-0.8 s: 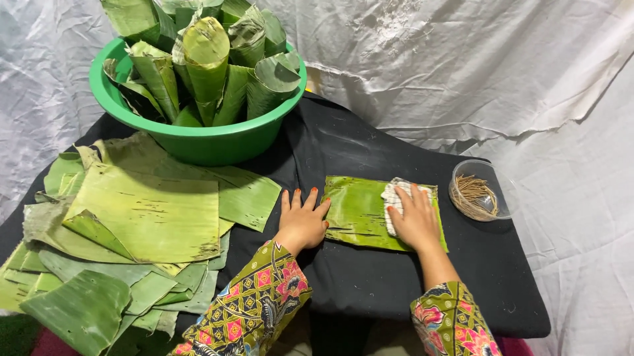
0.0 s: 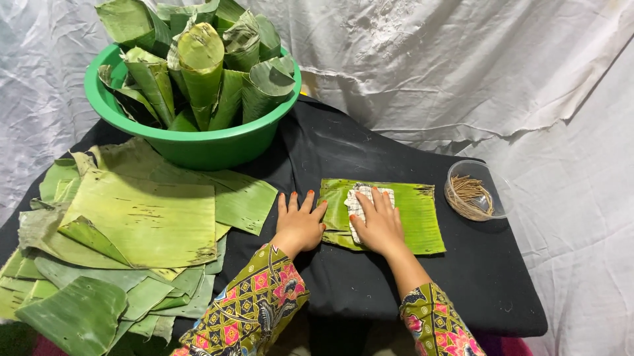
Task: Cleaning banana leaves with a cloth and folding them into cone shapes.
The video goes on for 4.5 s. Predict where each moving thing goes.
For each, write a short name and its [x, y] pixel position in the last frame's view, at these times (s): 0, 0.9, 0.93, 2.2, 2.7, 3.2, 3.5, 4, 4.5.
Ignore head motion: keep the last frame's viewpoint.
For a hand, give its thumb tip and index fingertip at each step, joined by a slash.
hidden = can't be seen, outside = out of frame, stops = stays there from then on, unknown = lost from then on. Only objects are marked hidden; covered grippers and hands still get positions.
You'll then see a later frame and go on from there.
white checkered cloth: [369, 213] [405, 213] [405, 213] [412, 221] [379, 217] [366, 220] [382, 221] [412, 220] [384, 212]
right hand: [353, 215]/[359, 195] [389, 216]/[397, 198] [388, 215]/[396, 198] [396, 225]/[402, 205] [364, 223]/[369, 200] [352, 228]/[355, 204] [368, 230]/[372, 205] [397, 227]/[402, 204] [370, 217]/[373, 196]

